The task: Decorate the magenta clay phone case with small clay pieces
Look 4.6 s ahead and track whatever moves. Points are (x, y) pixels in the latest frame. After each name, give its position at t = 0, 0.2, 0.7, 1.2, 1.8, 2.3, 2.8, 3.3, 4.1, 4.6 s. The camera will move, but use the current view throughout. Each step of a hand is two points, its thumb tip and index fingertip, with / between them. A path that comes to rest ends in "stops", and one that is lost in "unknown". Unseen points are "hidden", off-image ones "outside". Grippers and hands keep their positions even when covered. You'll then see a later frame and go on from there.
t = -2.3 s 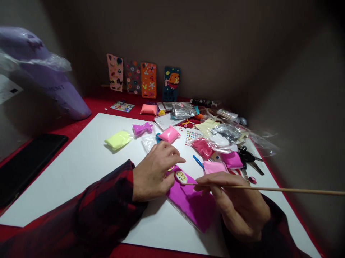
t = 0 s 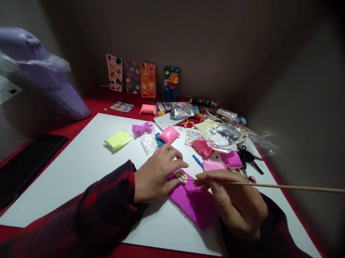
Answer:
left hand: (183, 179)/(191, 169) (184, 178)/(191, 169) (183, 178)/(190, 169) (183, 179)/(190, 169) (177, 175)/(190, 167) (177, 175)/(188, 166) (178, 174)/(188, 167) (179, 175)/(189, 167) (178, 175)/(190, 167) (183, 180)/(191, 169)

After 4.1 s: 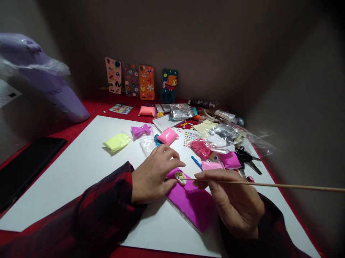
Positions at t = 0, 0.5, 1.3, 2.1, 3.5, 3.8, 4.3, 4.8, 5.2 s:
long wooden skewer: (258, 184) (257, 184) (257, 184) (260, 188) (258, 148) (262, 153) (265, 158) (230, 147) (187, 162)
left hand: (176, 176)/(188, 168) (182, 181)/(189, 170) (183, 181)/(188, 170) (182, 181)/(187, 169) (167, 150)/(169, 148) (169, 156)/(171, 152) (166, 150)/(168, 151) (161, 156)/(168, 152) (149, 136)/(151, 134)
right hand: (210, 183)/(205, 174) (209, 184)/(203, 174) (208, 184)/(203, 174) (222, 185)/(215, 177) (227, 162)/(215, 158) (223, 163)/(211, 160) (216, 166)/(208, 162) (210, 164)/(202, 161) (207, 160)/(201, 156)

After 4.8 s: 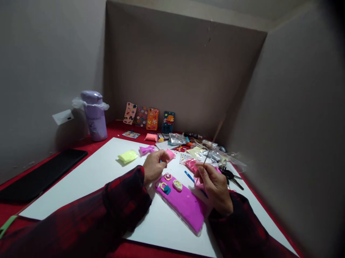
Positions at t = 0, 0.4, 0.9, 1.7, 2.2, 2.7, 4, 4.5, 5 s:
long wooden skewer: (208, 153) (184, 168) stops
left hand: (165, 164)/(170, 161) (157, 150)/(158, 148) (160, 155)/(164, 155) unknown
right hand: (199, 168)/(194, 169) (198, 169)/(194, 168) (202, 167)/(199, 168) (208, 170)/(206, 171) (205, 171)/(204, 171) (205, 172)/(204, 171) (205, 172)/(204, 171) (206, 173)/(205, 174) (210, 167)/(206, 170)

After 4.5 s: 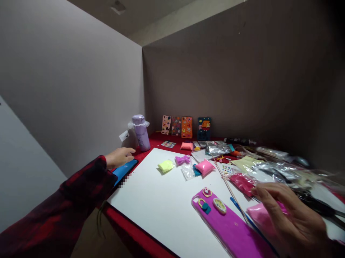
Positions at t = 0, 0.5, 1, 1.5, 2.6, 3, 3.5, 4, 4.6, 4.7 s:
clear plastic bag of white clay: (265, 174) (265, 174) (265, 174) (265, 174) (265, 174) (270, 171) (250, 166) (236, 178) (231, 188) (232, 188)
left hand: (136, 158)/(138, 154) (186, 163)/(188, 161) (187, 153)/(192, 149) (190, 155)/(189, 155) (187, 159)/(194, 154) (192, 159)/(196, 158) (209, 167)/(212, 164) (213, 166)/(219, 169) (223, 179)/(225, 180) (221, 175)/(221, 177)
right hand: (258, 195)/(257, 195) (264, 187)/(258, 190) (262, 186)/(263, 185) (274, 178)/(274, 180) (271, 188)/(259, 171) (276, 181)/(266, 173) (275, 184)/(262, 175) (266, 192)/(251, 182) (260, 198)/(244, 188) (264, 195)/(249, 185)

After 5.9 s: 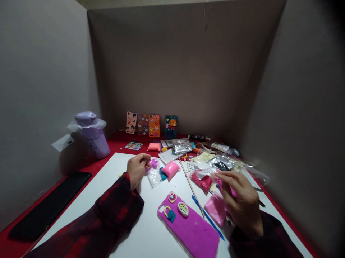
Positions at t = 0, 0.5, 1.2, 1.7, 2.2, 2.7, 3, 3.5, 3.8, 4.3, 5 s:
left hand: (150, 158)/(151, 158) (157, 160)/(158, 157) (172, 171)/(169, 166) (177, 182)/(178, 182) (174, 179)/(176, 182) (179, 181)/(180, 181) (178, 179)/(184, 175) (183, 191)/(191, 187) (188, 198)/(197, 195) (189, 196)/(198, 197) (182, 183)/(185, 183)
right hand: (223, 182)/(216, 176) (233, 179)/(225, 173) (231, 180)/(223, 174) (229, 180)/(222, 175) (231, 180)/(224, 175) (243, 174)/(238, 171) (250, 173)/(243, 170) (245, 175)/(240, 172) (246, 175)/(239, 172) (245, 175)/(239, 172) (238, 221)/(237, 222)

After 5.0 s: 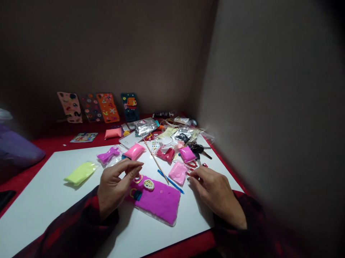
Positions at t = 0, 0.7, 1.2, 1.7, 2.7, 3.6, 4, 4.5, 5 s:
tiny dark clay piece: (189, 178) (171, 174) (154, 169) (154, 175) hidden (155, 172) (155, 172) (157, 173) hidden
left hand: (140, 167)/(143, 166) (153, 174)/(154, 183) (157, 160)/(154, 172) (157, 168)/(154, 178) (155, 169)/(153, 182) (159, 167)/(157, 179) (158, 168)/(155, 178) (156, 168)/(156, 179) (148, 168)/(144, 179)
right hand: (192, 179)/(191, 180) (158, 175)/(157, 183) (157, 172)/(156, 172) (160, 176)/(156, 176) (160, 177)/(158, 181) (163, 172)/(158, 176) (163, 173)/(157, 175) (162, 172)/(162, 176) (167, 170)/(164, 172)

